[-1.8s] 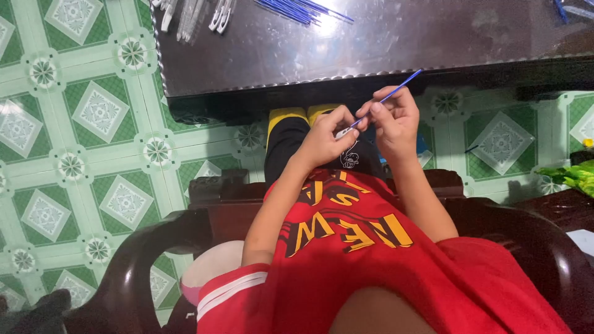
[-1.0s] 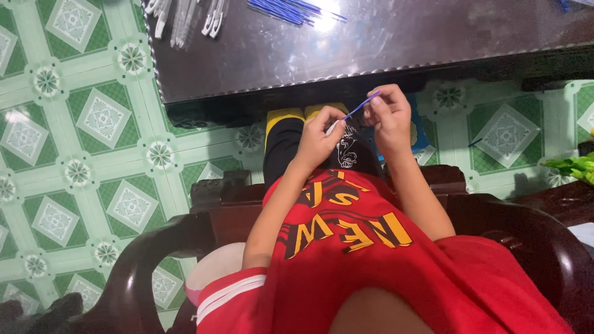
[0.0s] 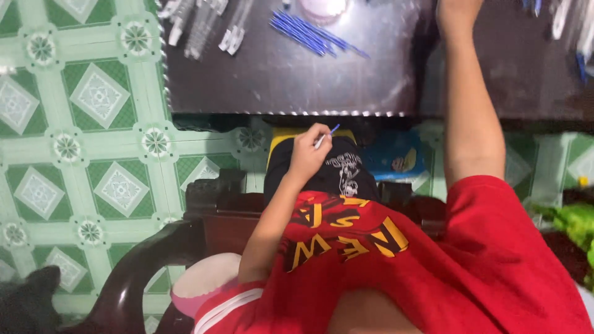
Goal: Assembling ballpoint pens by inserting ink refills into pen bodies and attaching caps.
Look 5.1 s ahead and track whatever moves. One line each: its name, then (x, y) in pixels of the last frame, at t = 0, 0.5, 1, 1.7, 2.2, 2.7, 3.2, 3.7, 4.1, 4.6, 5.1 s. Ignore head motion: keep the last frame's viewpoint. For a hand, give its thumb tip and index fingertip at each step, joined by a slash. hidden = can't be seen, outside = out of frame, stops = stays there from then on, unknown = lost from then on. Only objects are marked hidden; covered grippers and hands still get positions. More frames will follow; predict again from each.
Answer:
clear pen body with white clip: (319, 142) (326, 109) (289, 142) (290, 162) (285, 165) (286, 161) (293, 163) (333, 173) (332, 187) (310, 176) (301, 157)
thin blue ink refill: (333, 130) (343, 97) (341, 122) (344, 146) (344, 158) hidden hidden hidden hidden hidden (311, 171)
blue tubular pen cap: hidden (428, 29) (384, 117) (390, 138) (372, 152) (355, 155) (352, 158) (352, 170) (340, 154) (323, 131) (269, 132)
left hand: (328, 137)/(329, 137) (336, 105)/(336, 103) (331, 128)/(335, 127) (332, 152)/(335, 150) (331, 160)/(335, 160) (335, 159)/(332, 163) (330, 169)/(343, 153) (328, 173)/(342, 164) (330, 180)/(347, 182) (312, 167)/(301, 112) (287, 164)/(271, 130)
right hand: (404, 12)/(406, 18) (428, 12)/(428, 23) (373, 124)/(366, 105) (383, 143)/(384, 135) (374, 156)/(360, 149) (362, 156)/(355, 153) (347, 160)/(348, 142) (341, 152)/(325, 127) (334, 206)/(305, 153) (337, 165)/(339, 136) (323, 180)/(315, 159)

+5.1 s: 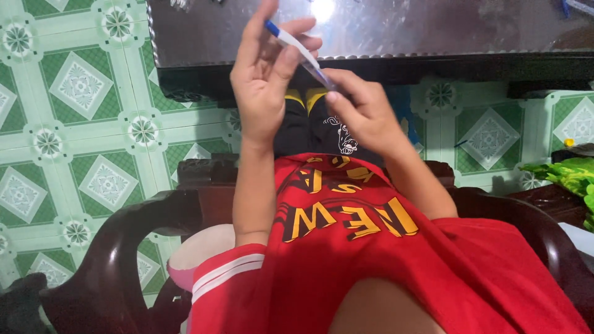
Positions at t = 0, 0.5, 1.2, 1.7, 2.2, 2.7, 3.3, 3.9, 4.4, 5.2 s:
clear pen body with white clip: (306, 58) (355, 70) (362, 94) (355, 108) (351, 83) (364, 115) (374, 143) outside hidden hidden
thin blue ink refill: (317, 74) (380, 79) (392, 95) (392, 103) (377, 81) (384, 108) (392, 135) hidden hidden hidden
blue tubular pen cap: (272, 28) hidden hidden hidden (287, 86) (296, 119) (308, 161) hidden hidden hidden
left hand: (295, 50)/(276, 6) (296, 53)/(301, 71) (301, 77)/(277, 108) (287, 78)/(283, 140) (271, 53)/(286, 120) (307, 121)/(303, 119) (312, 172)/(303, 154) (300, 42)/(301, 51) (295, 116)/(285, 130) outside
right hand: (329, 95)/(319, 76) (400, 95)/(377, 74) (415, 112)/(382, 92) (413, 119)/(381, 96) (404, 68)/(383, 60) (419, 71)/(402, 82) (441, 107)/(419, 101) (375, 7)/(375, 5) unknown

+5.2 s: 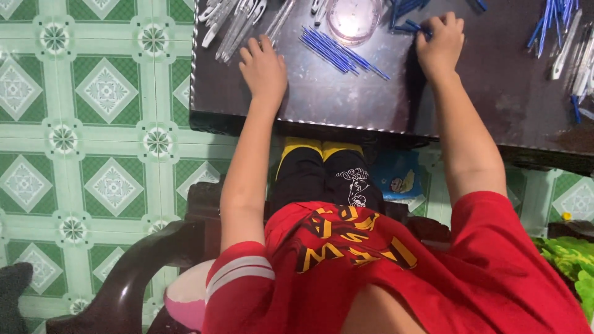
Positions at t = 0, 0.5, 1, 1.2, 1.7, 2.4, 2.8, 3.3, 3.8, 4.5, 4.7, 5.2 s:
clear pen body with white clip: (276, 23) (290, 36) (282, 87) (311, 125) (341, 157) (350, 163) (347, 168) (331, 164) (335, 153) (381, 163) stops
thin blue ink refill: hidden hidden hidden hidden hidden hidden hidden (354, 58) (394, 62) (453, 128) (445, 132) (441, 128)
clear pen body with white clip: (283, 22) (299, 34) (280, 48) stops
small metal spring: hidden hidden hidden hidden (343, 148) (350, 153) hidden hidden hidden (391, 143) (388, 147) hidden
left hand: (280, 53)/(263, 35) (275, 60)/(272, 53) (273, 103)/(272, 99) (292, 132)/(298, 127) (337, 157)/(354, 162) (347, 158)/(354, 163) (344, 156)/(352, 163) (330, 123)/(338, 129) (339, 110)/(349, 109) (383, 151)/(393, 144) stops

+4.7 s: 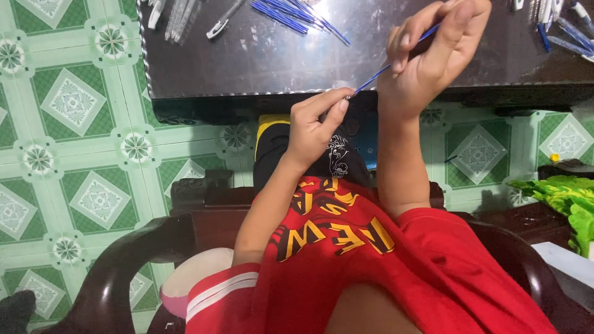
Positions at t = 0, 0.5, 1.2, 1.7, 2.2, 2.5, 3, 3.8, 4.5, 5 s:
clear pen body with white clip: (336, 108) (336, 107) (332, 103) (306, 119) (311, 100) (322, 107) (318, 122) (336, 151) (326, 164) (326, 173)
thin blue ink refill: (397, 59) (397, 62) (372, 67) (322, 51) (335, 59) (352, 73) (351, 93) (364, 121) (336, 165) (317, 195)
blue tubular pen cap: hidden hidden hidden hidden hidden (397, 36) (397, 55) (402, 78) (352, 128) hidden
left hand: (345, 102)/(354, 95) (347, 101)/(355, 92) (346, 96)/(355, 88) (311, 86)/(319, 96) (320, 90)/(324, 102) (331, 99)/(332, 111) (328, 116)/(330, 123) (341, 136)/(365, 131) (300, 119)/(355, 85) (301, 116)/(357, 88)
right hand: (463, 9)/(440, 21) (463, 16)/(439, 24) (415, 30)/(401, 38) unknown

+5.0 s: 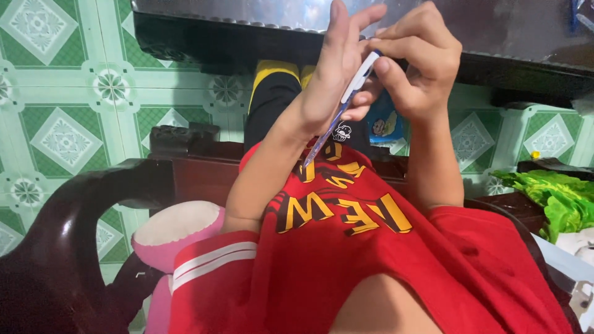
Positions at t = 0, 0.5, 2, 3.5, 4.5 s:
clear pen body with white clip: (342, 107) (390, 75) (378, 129) (362, 157) (350, 159)
thin blue ink refill: (327, 133) (362, 97) (346, 144) (332, 172) (323, 167)
blue tubular pen cap: hidden hidden (448, 95) (430, 129) (431, 136)
left hand: (333, 13)/(392, 10) (374, 65)/(401, 51) (369, 127)/(382, 132) (356, 161)/(368, 160) (343, 154)/(356, 160)
right hand: (382, 58)/(369, 47) (457, 23)/(444, 26) (458, 88)/(444, 98) (440, 106)/(437, 131) (443, 145)/(422, 115)

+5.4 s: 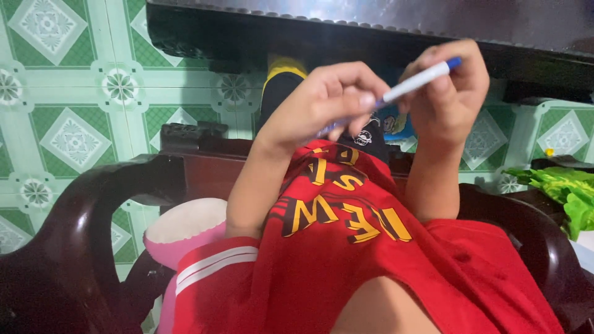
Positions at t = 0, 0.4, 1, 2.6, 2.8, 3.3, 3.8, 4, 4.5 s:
clear pen body with white clip: hidden hidden outside (284, 40) (287, 33) outside outside (354, 17) (361, 35)
small metal spring: hidden hidden hidden hidden hidden hidden outside (366, 9) (372, 31)
left hand: (372, 92)/(388, 100) (312, 23)/(322, 32) outside (269, 12)/(277, 22) (287, 13)/(285, 20) outside (359, 14)/outside (357, 29)/(357, 1) (361, 47)/(368, 23)

